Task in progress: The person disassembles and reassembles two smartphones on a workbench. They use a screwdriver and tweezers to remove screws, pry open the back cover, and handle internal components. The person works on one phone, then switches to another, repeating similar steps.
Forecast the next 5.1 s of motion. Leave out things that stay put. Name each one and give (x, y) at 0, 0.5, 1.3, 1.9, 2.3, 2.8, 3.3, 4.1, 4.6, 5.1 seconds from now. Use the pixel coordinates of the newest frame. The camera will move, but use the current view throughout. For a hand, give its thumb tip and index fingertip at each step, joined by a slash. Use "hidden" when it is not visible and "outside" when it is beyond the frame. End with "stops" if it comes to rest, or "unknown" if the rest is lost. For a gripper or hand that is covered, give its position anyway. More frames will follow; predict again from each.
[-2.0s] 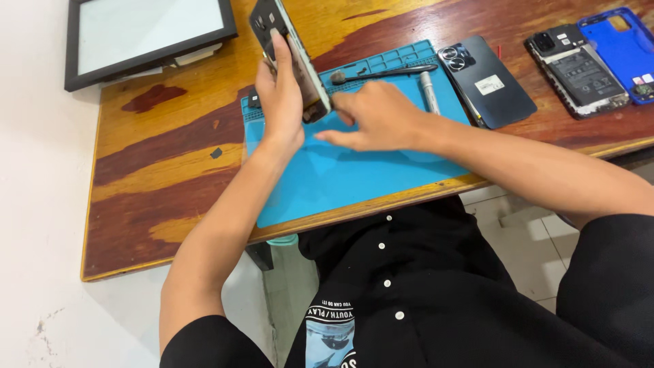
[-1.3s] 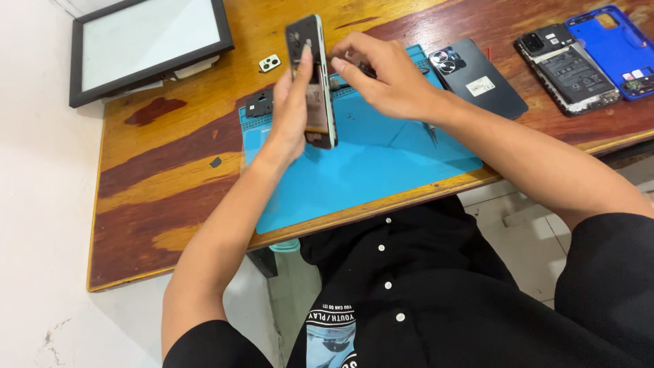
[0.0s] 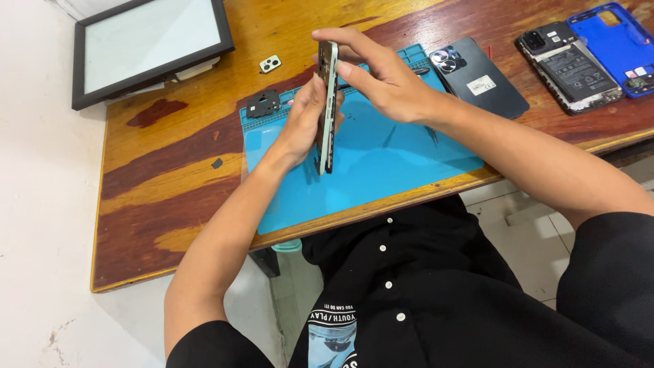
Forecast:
opened smartphone body with white battery: (327, 107) (331, 106) (331, 95) (333, 97) (335, 99) (289, 80) (287, 78) (282, 89) stops
phone midframe with black camera cover: (330, 80) (332, 78) (333, 72) (336, 72) (339, 73) (363, 84) (375, 84) (361, 72) stops
left hand: (316, 78)/(338, 92) (322, 78)/(343, 86) (351, 84)/(330, 74) (353, 87)/(328, 75) (354, 99)/(341, 67) (293, 50)/(300, 54) (276, 49)/(291, 48) (232, 57)/(273, 76) (238, 57)/(276, 77) (242, 59)/(280, 72)
right hand: (338, 72)/(318, 36) (341, 69)/(319, 29) (357, 41)/(349, 33) (343, 50)/(354, 27) (345, 47)/(355, 29) (358, 18)/(356, 24) (357, 27)/(354, 29) (331, 125)/(322, 110) (333, 122)/(316, 99) (333, 122)/(317, 101)

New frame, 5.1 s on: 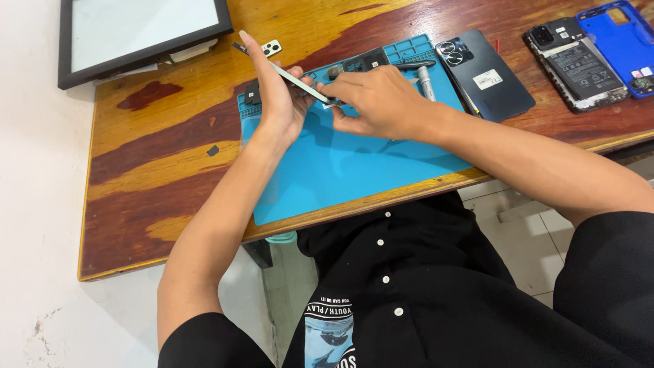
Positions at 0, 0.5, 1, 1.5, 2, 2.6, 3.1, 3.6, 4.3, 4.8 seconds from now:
thin silver phone side rail: (302, 86) (306, 82) (313, 81) (329, 82) (333, 76) (340, 67) (342, 63) (340, 71) (344, 83) (360, 91)
left hand: (241, 41)/(280, 58) (250, 39)/(277, 52) (246, 40)/(286, 46) (235, 36)/(279, 46) (238, 34)/(281, 45) (236, 34)/(276, 45) (241, 33)/(280, 46) (239, 33)/(276, 49) (249, 34)/(281, 42) (256, 33)/(287, 42)
right hand: (336, 112)/(320, 89) (340, 110)/(343, 100) (342, 100)/(338, 90) (339, 96)/(345, 84) (338, 85)/(344, 79) (348, 67)/(345, 54) (350, 62)/(347, 49) (343, 78)/(341, 62) (360, 92)/(365, 85) (373, 107)/(384, 100)

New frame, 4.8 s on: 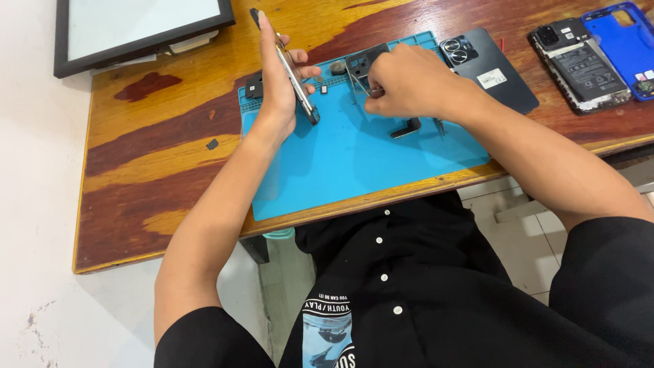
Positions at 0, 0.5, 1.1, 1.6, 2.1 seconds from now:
thin silver phone side rail: (363, 88) (369, 107) stops
right hand: (375, 104)/(386, 97) (378, 128)/(393, 115) stops

